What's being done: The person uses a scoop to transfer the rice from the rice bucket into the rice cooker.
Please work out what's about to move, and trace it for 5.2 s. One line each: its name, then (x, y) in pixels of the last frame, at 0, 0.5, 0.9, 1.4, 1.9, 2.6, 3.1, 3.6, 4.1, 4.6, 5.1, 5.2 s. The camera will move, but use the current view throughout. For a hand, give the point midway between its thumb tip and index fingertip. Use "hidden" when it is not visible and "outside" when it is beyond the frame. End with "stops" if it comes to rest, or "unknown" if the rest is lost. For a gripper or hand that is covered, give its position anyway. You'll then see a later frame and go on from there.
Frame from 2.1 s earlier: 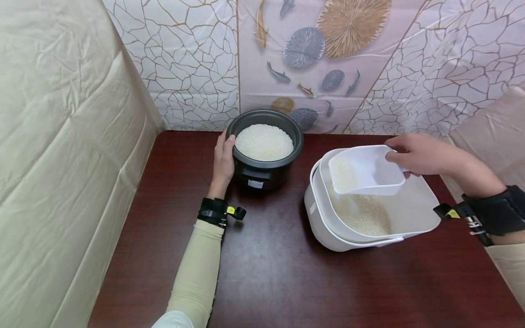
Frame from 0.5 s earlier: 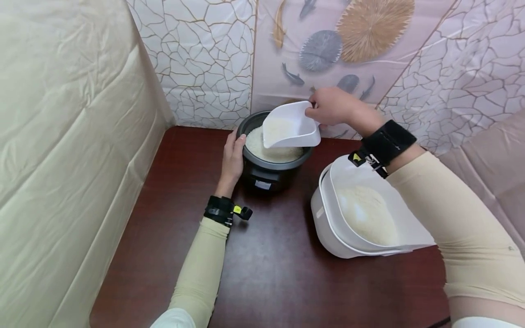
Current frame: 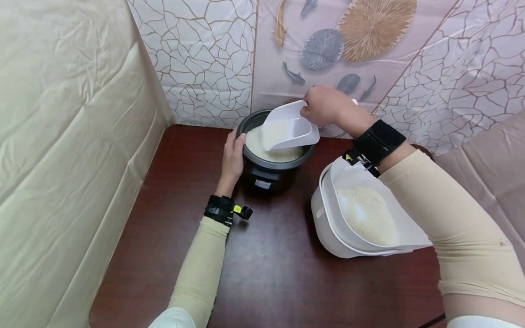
white plastic rice scoop: (290, 127) (297, 124) (300, 118) (304, 114) (332, 112) (370, 135) (390, 172) (375, 197) (367, 207) (362, 207) (359, 206) (358, 204)
right hand: (313, 113) (320, 108) (324, 102) (332, 100) (361, 103) (401, 130) (406, 152) (390, 179) (381, 191) (371, 196) stops

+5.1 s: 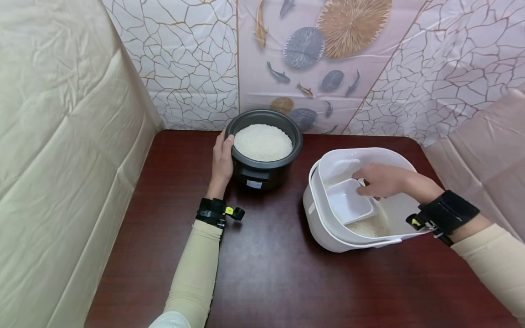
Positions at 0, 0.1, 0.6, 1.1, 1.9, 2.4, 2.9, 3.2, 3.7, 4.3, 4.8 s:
white plastic rice scoop: (349, 200) (347, 198) (349, 189) (359, 179) (362, 160) (330, 130) (291, 121) (278, 123) (275, 121) (287, 110) (292, 110)
left hand: (235, 131) (237, 131) (236, 131) (236, 131) (237, 131) (237, 131) (237, 130) (235, 130) (235, 130) (235, 129) (225, 118)
right hand: (357, 188) (357, 187) (360, 173) (376, 162) (379, 148) (352, 120) (313, 108) (301, 108) (295, 104) (300, 89) (318, 94)

